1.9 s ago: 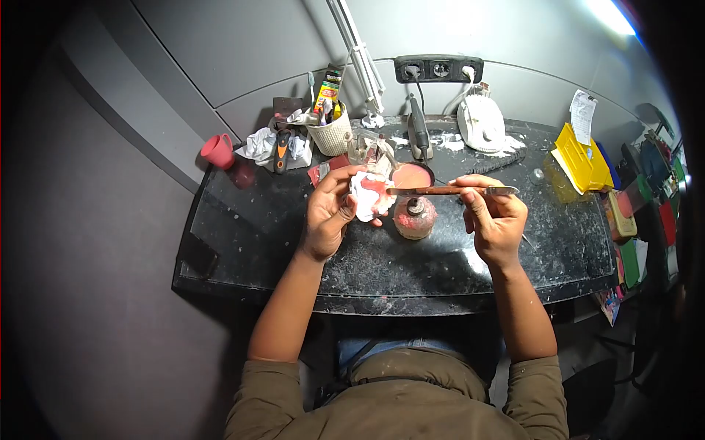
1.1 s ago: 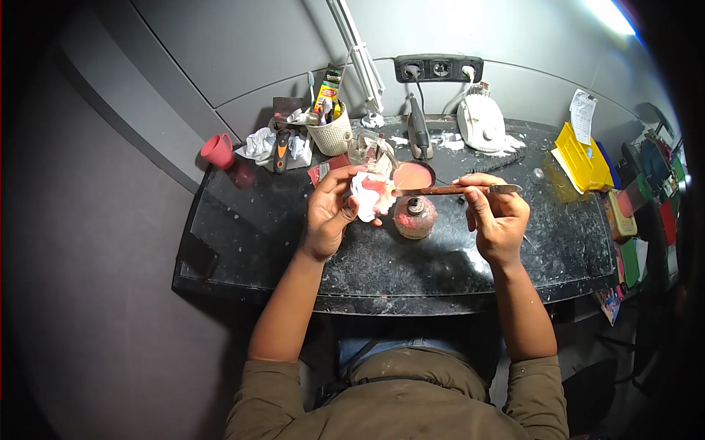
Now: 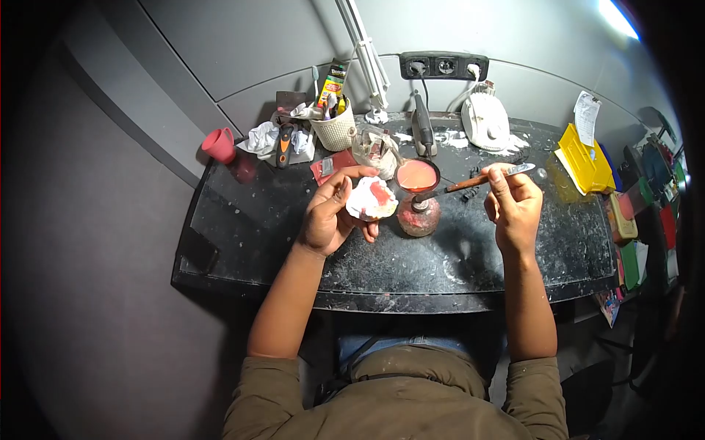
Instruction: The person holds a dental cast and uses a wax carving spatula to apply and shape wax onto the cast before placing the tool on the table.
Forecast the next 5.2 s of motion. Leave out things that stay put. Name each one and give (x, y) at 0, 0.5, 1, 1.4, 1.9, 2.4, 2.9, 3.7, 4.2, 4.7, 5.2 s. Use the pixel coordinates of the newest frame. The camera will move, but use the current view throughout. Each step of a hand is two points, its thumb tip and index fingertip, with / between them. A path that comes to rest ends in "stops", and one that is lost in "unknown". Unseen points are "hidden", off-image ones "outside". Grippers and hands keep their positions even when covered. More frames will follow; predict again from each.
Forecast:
white dental cast with pink wax: (371, 199) (377, 203) (382, 206) (380, 195) (380, 204) (383, 209) (383, 210) stops
wooden-handled wax spatula: (475, 181) (456, 196) (459, 192) (473, 178) (470, 186) (460, 192) (460, 193) (462, 194) (475, 178) (461, 196) (475, 183)
left hand: (343, 177)/(373, 173) (352, 180)/(379, 178) (361, 186)/(387, 183) (353, 186)/(379, 169) (352, 191)/(385, 179) (357, 194)/(390, 186) unknown
right hand: (492, 173)/(485, 173) (465, 195)/(461, 186) (470, 190)/(465, 184) (488, 170)/(485, 170) (488, 178)/(480, 178) (474, 189)/(469, 185) (477, 188)/(470, 185) (479, 190)/(472, 187) (491, 174)/(483, 171) (474, 194)/(469, 186) (493, 181)/(486, 175)

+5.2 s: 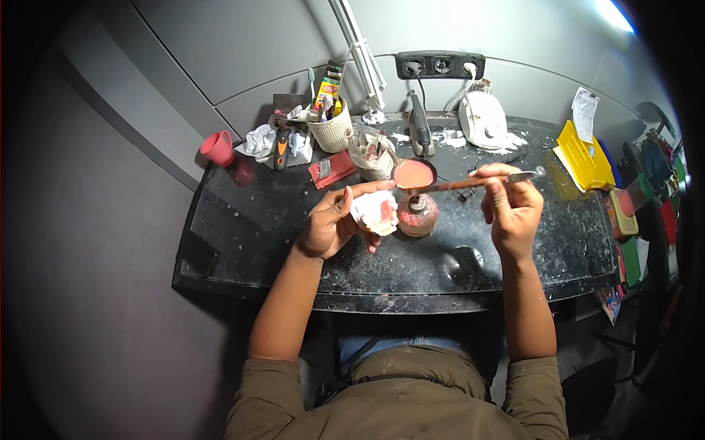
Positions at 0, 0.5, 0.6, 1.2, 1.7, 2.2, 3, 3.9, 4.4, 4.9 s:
wooden-handled wax spatula: (471, 183) (466, 183) (454, 190) (451, 190) (452, 191) (452, 192) (470, 179) (446, 197) (448, 196) (477, 177)
left hand: (344, 184)/(388, 186) (345, 184)/(390, 189) (347, 185)/(392, 190) (350, 190)/(392, 189) (345, 188)/(390, 189) (359, 196)/(393, 193) (359, 208)/(388, 192) (360, 195)/(391, 201) (363, 204)/(391, 200) (362, 211)/(389, 196)
right hand: (489, 179)/(482, 174) (481, 174)/(476, 173) (469, 181)/(464, 179) (465, 181)/(458, 180) (468, 182)/(461, 182) (464, 188)/(458, 183) (485, 169)/(483, 170) (456, 196)/(453, 190) (457, 194)/(455, 189) (490, 170)/(488, 172)

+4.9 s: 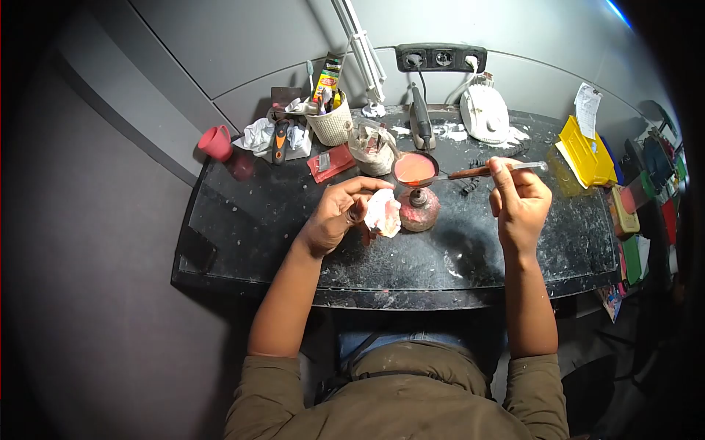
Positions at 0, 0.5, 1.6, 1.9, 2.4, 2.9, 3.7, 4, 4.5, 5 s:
white dental cast with pink wax: (382, 212) (384, 207) (379, 195) (375, 189) (378, 190) (380, 190) (382, 191) (382, 190) (375, 186) (379, 191)
wooden-handled wax spatula: (480, 172) (477, 172) (452, 182) (450, 183) (451, 182) (454, 182) (451, 184) (449, 186) (474, 175) (473, 175)
left hand: (362, 205)/(390, 190) (364, 210)/(387, 182) (361, 214)/(371, 164) (359, 213)/(364, 159) (380, 223)/(362, 164) (385, 222)/(368, 167) (386, 225)/(375, 171) (386, 224)/(373, 168) (381, 217)/(360, 161) (381, 216)/(369, 163)
right hand: (493, 164)/(491, 166) (489, 166)/(486, 169) (472, 176)/(463, 176) (471, 177)/(461, 178) (467, 180)/(461, 180) (467, 181)/(462, 178) (464, 183)/(459, 181) (467, 178)/(461, 179) (489, 163)/(484, 169) (492, 161)/(485, 166)

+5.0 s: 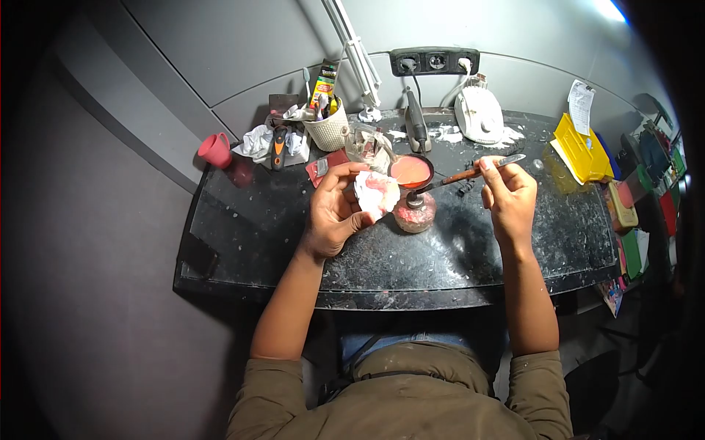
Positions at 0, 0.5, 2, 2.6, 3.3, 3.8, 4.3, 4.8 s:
white dental cast with pink wax: (376, 194) (374, 188) (378, 191) (377, 191) (371, 190) (367, 191) (376, 227) (384, 239)
wooden-handled wax spatula: (467, 175) (466, 175) (454, 180) (458, 175) (471, 169) (469, 167) (440, 200) (428, 215)
left hand: (378, 218)/(365, 166) (366, 206)/(365, 160) (373, 213)/(368, 163) (370, 212)/(369, 163) (353, 197)/(367, 161) (335, 185)/(365, 164) (356, 186)/(396, 207) (371, 194)/(404, 224)
right hand: (485, 160)/(479, 166) (484, 162)/(478, 165) (471, 172)/(463, 171) (476, 170)/(468, 166) (487, 160)/(481, 159) (486, 161)/(480, 159) (459, 189)/(449, 185) (445, 203)/(438, 199)

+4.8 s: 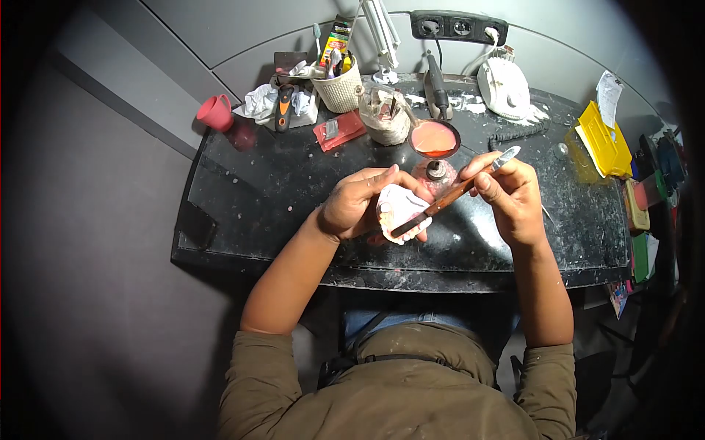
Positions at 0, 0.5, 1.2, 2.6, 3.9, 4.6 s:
white dental cast with pink wax: (402, 213) (403, 218) (405, 218) (392, 180) (371, 151) (380, 154)
wooden-handled wax spatula: (456, 191) (454, 192) (452, 186) (474, 174) (501, 154) (498, 153)
left hand: (390, 161)/(426, 198) (393, 166)/(427, 202) (385, 166)/(427, 194) (352, 151)/(400, 148) (333, 158)/(355, 116) (356, 176)/(357, 114)
right hand: (476, 180)/(468, 174) (474, 175)/(465, 173) (475, 169)/(464, 165) (497, 172)/(492, 164) (527, 139)/(517, 143) (518, 139)/(510, 144)

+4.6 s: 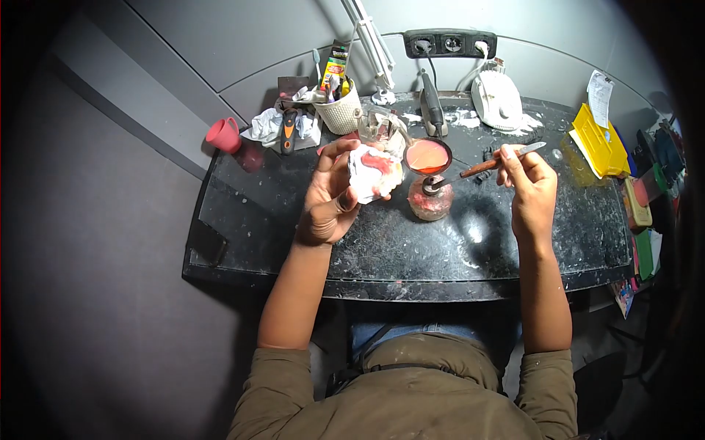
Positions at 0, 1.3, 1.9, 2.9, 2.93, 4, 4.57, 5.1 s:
white dental cast with pink wax: (374, 174) (386, 182) (392, 185) (394, 187) (394, 187) (388, 181) (402, 191) (403, 192)
wooden-handled wax spatula: (487, 165) (461, 169) (464, 175) (464, 188) (467, 189) (491, 164) (474, 174) (470, 177)
left hand: (353, 195)/(353, 138) (386, 220)/(371, 157) (394, 224)/(384, 167) (395, 223)/(390, 167) (395, 222)/(389, 166) (383, 201)/(373, 148) (400, 215)/(395, 160) (401, 219)/(395, 164)
right hand: (504, 150)/(498, 156) (486, 160)/(474, 160) (484, 168)/(475, 166) (476, 184)/(476, 179) (478, 182)/(477, 179) (503, 153)/(499, 153) (489, 169)/(482, 166) (480, 168)/(475, 166)

